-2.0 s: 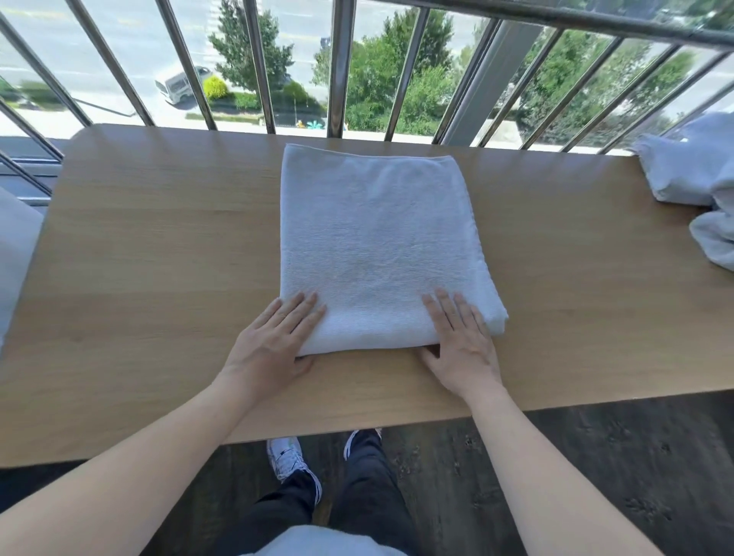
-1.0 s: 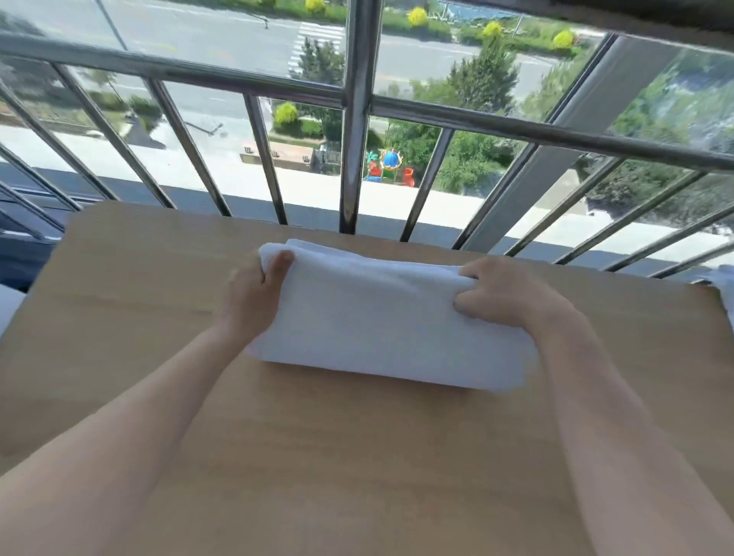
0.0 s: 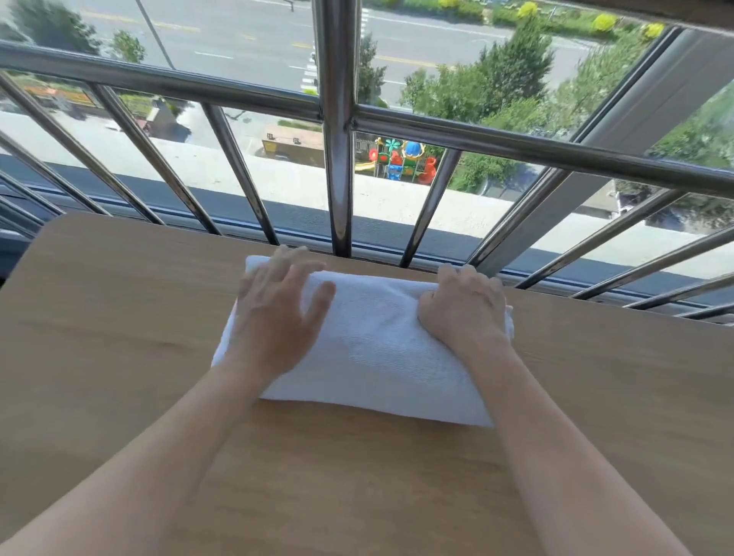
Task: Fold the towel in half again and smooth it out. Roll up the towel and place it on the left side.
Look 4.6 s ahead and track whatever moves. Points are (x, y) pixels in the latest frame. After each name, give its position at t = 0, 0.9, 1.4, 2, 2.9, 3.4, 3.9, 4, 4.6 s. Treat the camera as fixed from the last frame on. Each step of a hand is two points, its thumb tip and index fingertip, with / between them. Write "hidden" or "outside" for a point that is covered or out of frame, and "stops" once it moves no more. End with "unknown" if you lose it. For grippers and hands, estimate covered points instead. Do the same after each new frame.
white towel: (367, 344) (366, 348) (294, 354) (137, 287) (121, 271) (139, 280) stops
left hand: (326, 281)/(319, 262) (302, 304)/(298, 262) (205, 308)/(202, 264) (27, 240)/(25, 200) (46, 255)/(58, 218) (154, 437)/(172, 420) outside outside outside
right hand: (436, 288)/(445, 287) (456, 330)/(468, 297) (374, 348)/(394, 316) (207, 263)/(227, 239) (152, 262)/(186, 243) (187, 445)/(205, 421) outside outside outside

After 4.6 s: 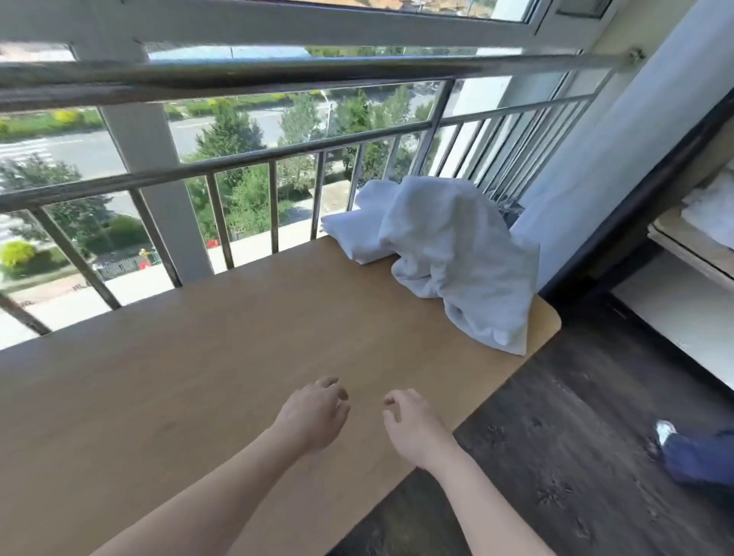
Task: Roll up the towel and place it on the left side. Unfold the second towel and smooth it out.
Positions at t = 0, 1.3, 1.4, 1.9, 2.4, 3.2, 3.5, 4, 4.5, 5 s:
white towel: (459, 241) (425, 275) (424, 276) (420, 283) (422, 283) (311, 368) (264, 423) (225, 434) (242, 431) (255, 438)
left hand: (348, 399)/(347, 392) (414, 230)/(405, 227) (413, 225)/(402, 226) (406, 214)/(407, 222) (413, 188)/(404, 214) (120, 361)/(189, 351) outside/(21, 477) outside outside outside
right hand: (386, 406)/(381, 398) (457, 243)/(465, 230) (461, 234)/(470, 220) (473, 216)/(480, 213) (487, 189)/(480, 200) (277, 288)/(283, 300) (153, 364)/(168, 376) (65, 385)/(79, 391) (89, 394)/(102, 408) (124, 411)/(159, 418)

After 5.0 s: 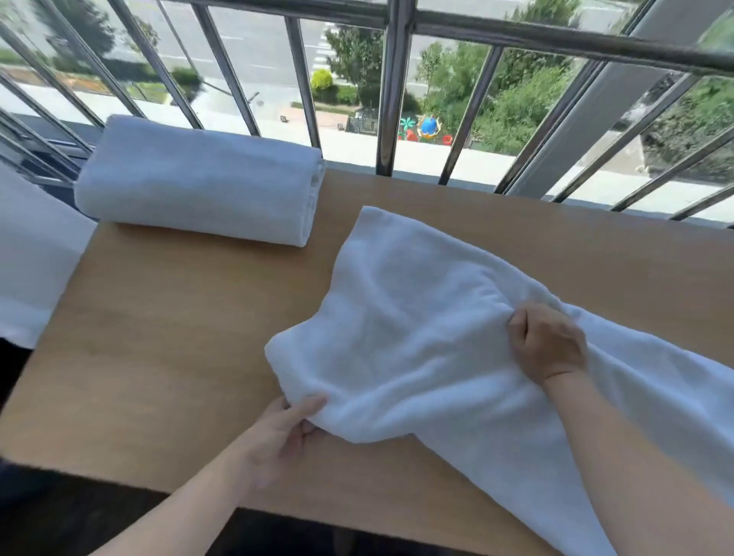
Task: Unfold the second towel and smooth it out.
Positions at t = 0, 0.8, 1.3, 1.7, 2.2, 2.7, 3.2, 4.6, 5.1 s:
white towel: (516, 378) (503, 377) (521, 334) (533, 340) (522, 326) (500, 310) (504, 318) (532, 315) (542, 320)
left hand: (331, 395)/(336, 380) (305, 387)/(311, 376) (353, 416)/(347, 400) (326, 417)/(338, 392) (356, 298)/(353, 287) (355, 241)/(341, 239) (349, 264)/(337, 265) (445, 358)/(430, 311) (677, 364)/(669, 317)
right hand: (522, 309)/(523, 328) (395, 324)/(420, 285) (419, 320)/(430, 280) (433, 343)/(454, 306) (388, 329)/(404, 291) (375, 304)/(393, 265) (383, 309)/(413, 275) (483, 350)/(502, 316) outside

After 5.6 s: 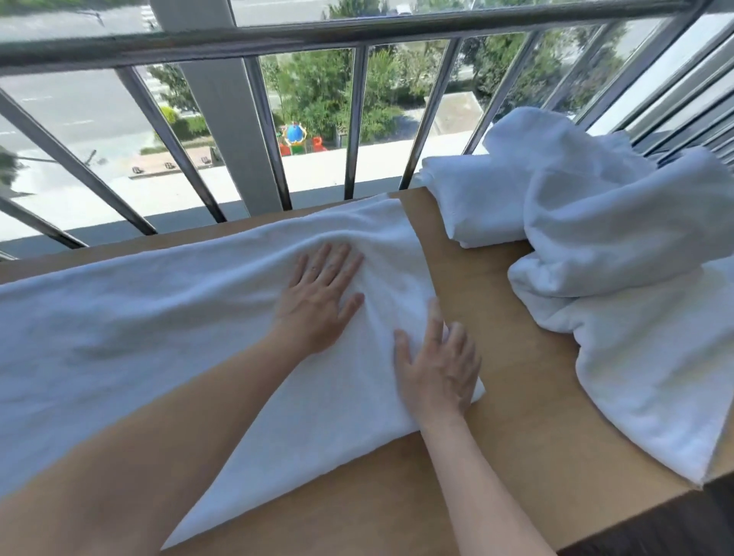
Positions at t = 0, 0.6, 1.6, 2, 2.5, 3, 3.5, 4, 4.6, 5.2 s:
white towel: (224, 350) (242, 359) (231, 352) (209, 400) (187, 411) (187, 400) (192, 400) (198, 404) (170, 433) (199, 420)
left hand: (358, 292)/(355, 250) (367, 213)/(357, 206) (368, 317)/(350, 274) (391, 373)/(377, 325) (284, 336)/(277, 297) (285, 335)/(269, 290) (285, 334)/(269, 288) (291, 345)/(279, 299) (272, 453)/(261, 394) (90, 472)/(92, 413)
right hand: (400, 333)/(437, 305) (402, 335)/(432, 298) (406, 336)/(424, 301) (431, 396)/(452, 360) (324, 377)/(327, 335) (345, 283)/(356, 248) (379, 317)/(406, 281) (400, 400)/(426, 360) (295, 438)/(317, 386) (137, 458)/(158, 399)

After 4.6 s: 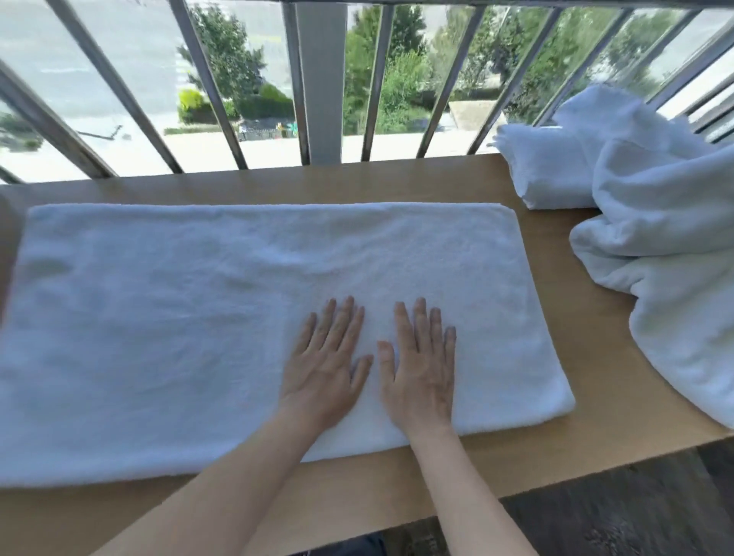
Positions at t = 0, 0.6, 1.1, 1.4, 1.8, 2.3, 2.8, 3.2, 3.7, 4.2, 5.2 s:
white towel: (281, 327) (304, 320) (299, 318) (290, 312) (286, 312) (273, 316) (280, 318) (263, 323) (232, 327) (229, 330) (254, 330)
left hand: (366, 354)/(353, 308) (213, 351)/(211, 306) (144, 246)/(135, 211) (201, 284)/(191, 240) (113, 250)/(94, 215) (142, 387)/(127, 336) (180, 354)/(171, 306) (13, 386)/outside (8, 416)/outside outside (117, 398)/(119, 355)
right hand: (387, 342)/(405, 305) (249, 346)/(268, 300) (252, 344)/(271, 299) stops

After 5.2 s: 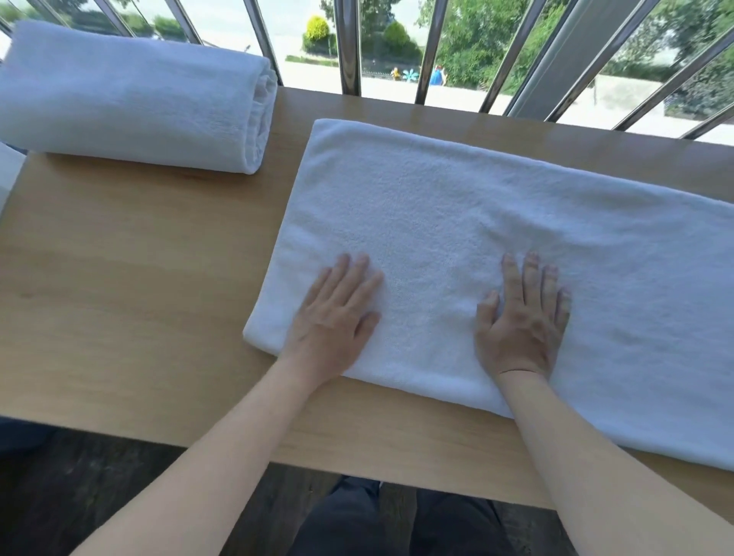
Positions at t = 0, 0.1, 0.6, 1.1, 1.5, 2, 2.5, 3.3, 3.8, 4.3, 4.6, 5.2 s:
white towel: (510, 287) (513, 282) (523, 282) (526, 286) (516, 286) (523, 285) (521, 284) (579, 282) (628, 300) (643, 302) (689, 300) (689, 310)
left hand: (371, 310)/(373, 272) (416, 305)/(425, 269) (515, 207)/(543, 186) (557, 198)/(588, 180) (588, 211)/(623, 198) (552, 199)/(560, 168) (471, 308)/(471, 264) (732, 284)/(733, 244) outside outside outside outside
right hand: (496, 295)/(515, 258) (495, 295)/(515, 258) (491, 297)/(518, 256) (487, 298)/(518, 255) (488, 298)/(516, 256) (497, 296)/(515, 255) (517, 306)/(522, 267) outside outside outside outside outside

